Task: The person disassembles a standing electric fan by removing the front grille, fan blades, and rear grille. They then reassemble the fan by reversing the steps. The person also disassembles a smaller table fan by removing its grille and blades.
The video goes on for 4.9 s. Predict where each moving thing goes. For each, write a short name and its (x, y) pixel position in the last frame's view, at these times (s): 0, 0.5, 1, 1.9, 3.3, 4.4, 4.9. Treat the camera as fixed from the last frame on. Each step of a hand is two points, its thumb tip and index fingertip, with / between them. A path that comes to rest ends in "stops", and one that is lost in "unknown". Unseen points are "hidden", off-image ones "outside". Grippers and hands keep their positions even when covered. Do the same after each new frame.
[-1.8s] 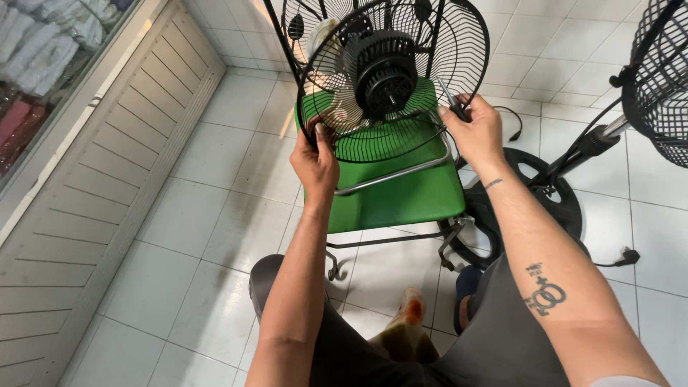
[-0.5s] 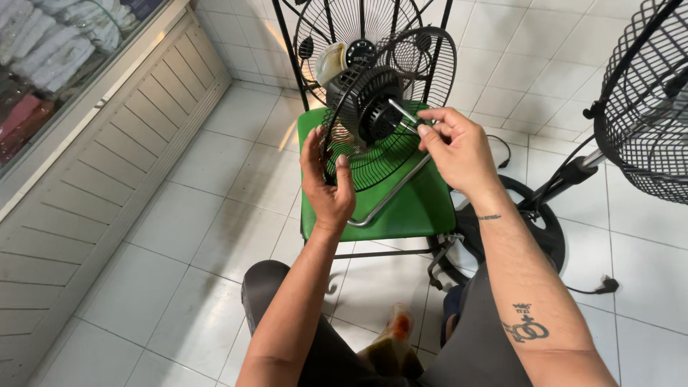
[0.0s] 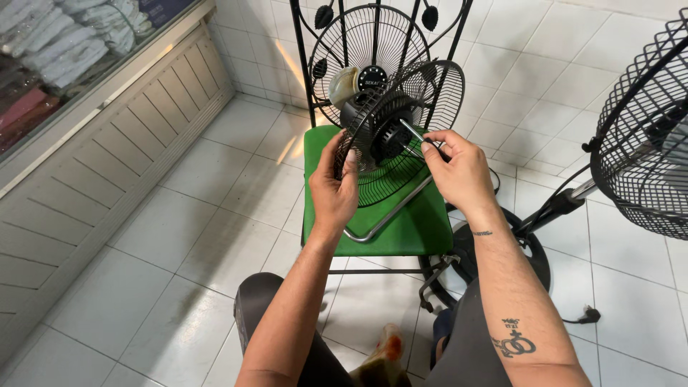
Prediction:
left hand: (354, 153)/(344, 132) (342, 154)/(339, 132) (342, 155)/(337, 133) (339, 154)/(337, 134) (395, 134)/(408, 136) (401, 121)/(415, 120) (402, 119)/(414, 125)
right hand: (424, 146)/(426, 142) (420, 145)/(417, 140) (426, 140)/(416, 144) (407, 131)/(406, 154) (423, 130)/(431, 151) (440, 142)/(450, 153) (449, 154)/(441, 142)

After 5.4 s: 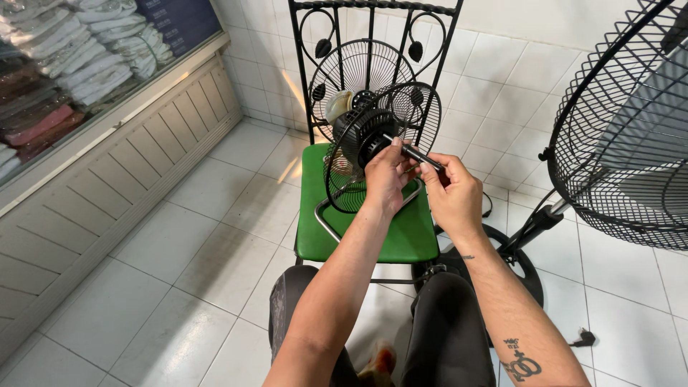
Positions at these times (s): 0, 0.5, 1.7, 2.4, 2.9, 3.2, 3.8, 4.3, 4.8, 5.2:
left hand: (396, 140)/(410, 143) (394, 140)/(408, 142) (391, 138)/(403, 141) (390, 137)/(403, 141) (388, 138)/(400, 139) (388, 140)/(400, 140) (386, 139)/(399, 139) (386, 138)/(399, 138) (389, 145)/(395, 139) (385, 143)/(382, 142)

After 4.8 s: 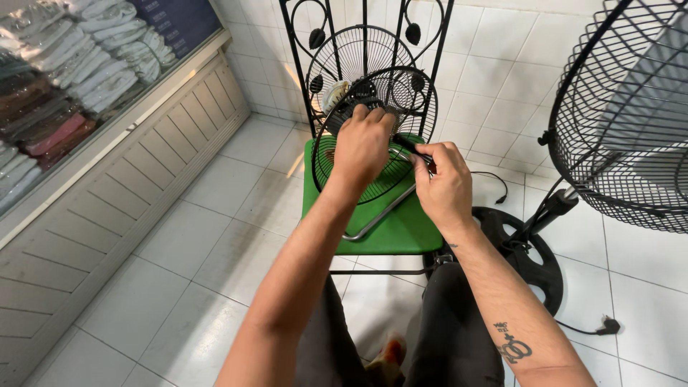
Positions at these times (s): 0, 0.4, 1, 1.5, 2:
black-handled screwdriver: (411, 147) (412, 146) (422, 162) (415, 178) (401, 179)
left hand: (382, 133)/(388, 126) (380, 130)/(378, 130) (379, 130)/(375, 130) (385, 132)/(398, 124) (365, 188)/(368, 179)
right hand: (413, 156)/(420, 150) (417, 154)/(423, 148) (433, 172)/(440, 168) (424, 182)/(428, 181) (417, 186)/(417, 185)

